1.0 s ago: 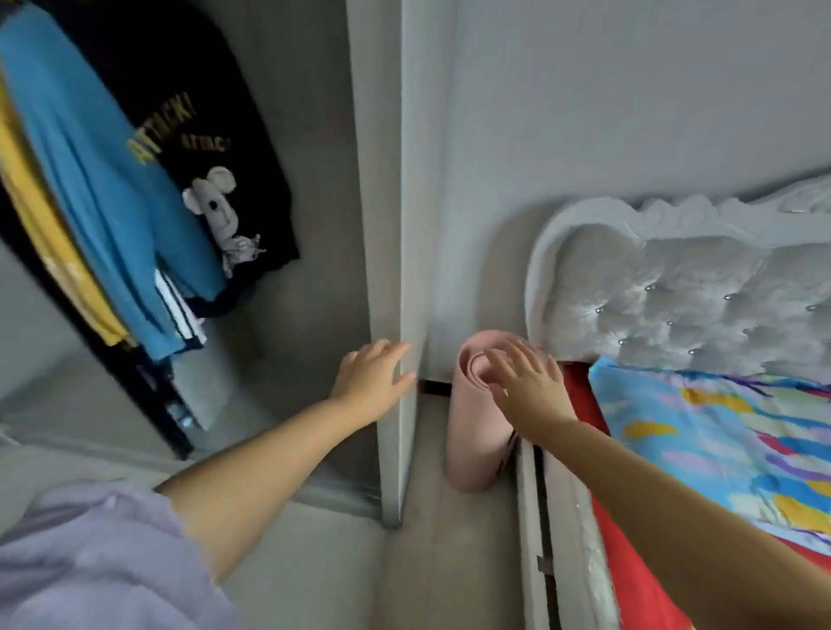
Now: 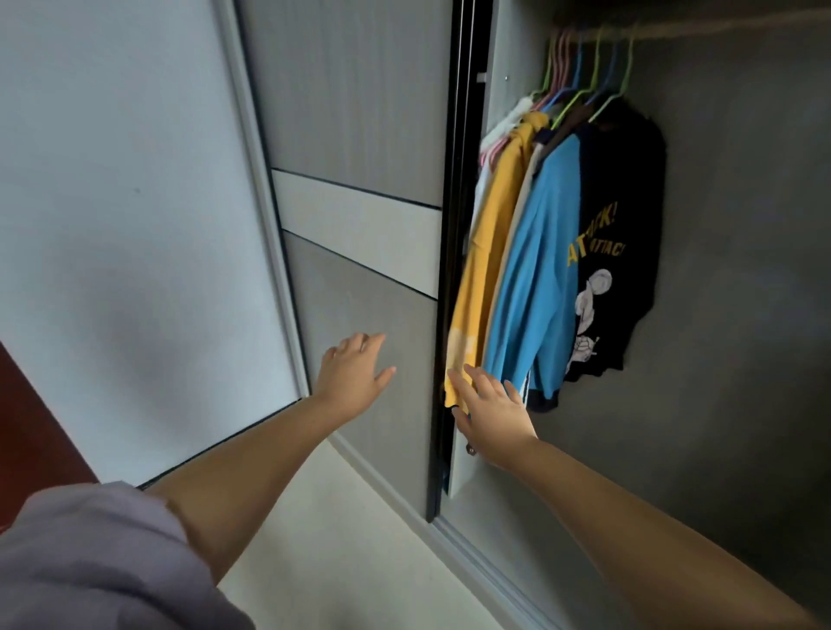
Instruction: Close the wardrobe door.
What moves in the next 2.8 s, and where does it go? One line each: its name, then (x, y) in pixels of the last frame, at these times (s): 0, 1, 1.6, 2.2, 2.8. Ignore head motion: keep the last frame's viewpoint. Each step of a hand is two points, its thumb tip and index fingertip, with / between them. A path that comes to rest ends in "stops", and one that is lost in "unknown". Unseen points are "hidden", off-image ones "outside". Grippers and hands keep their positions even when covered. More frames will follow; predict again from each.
gray sliding wardrobe door with white stripe: (357, 221) (348, 172) (381, 174) (471, 183) (609, 200)
left hand: (391, 365)/(379, 335) (439, 226)/(447, 184) (501, 251)/(515, 200) (562, 291)/(589, 223) (651, 337)/(701, 259)
right hand: (456, 404)/(452, 368) (442, 234)/(457, 229) (504, 255)/(521, 255) (635, 292)/(659, 223) (769, 363)/(811, 280)

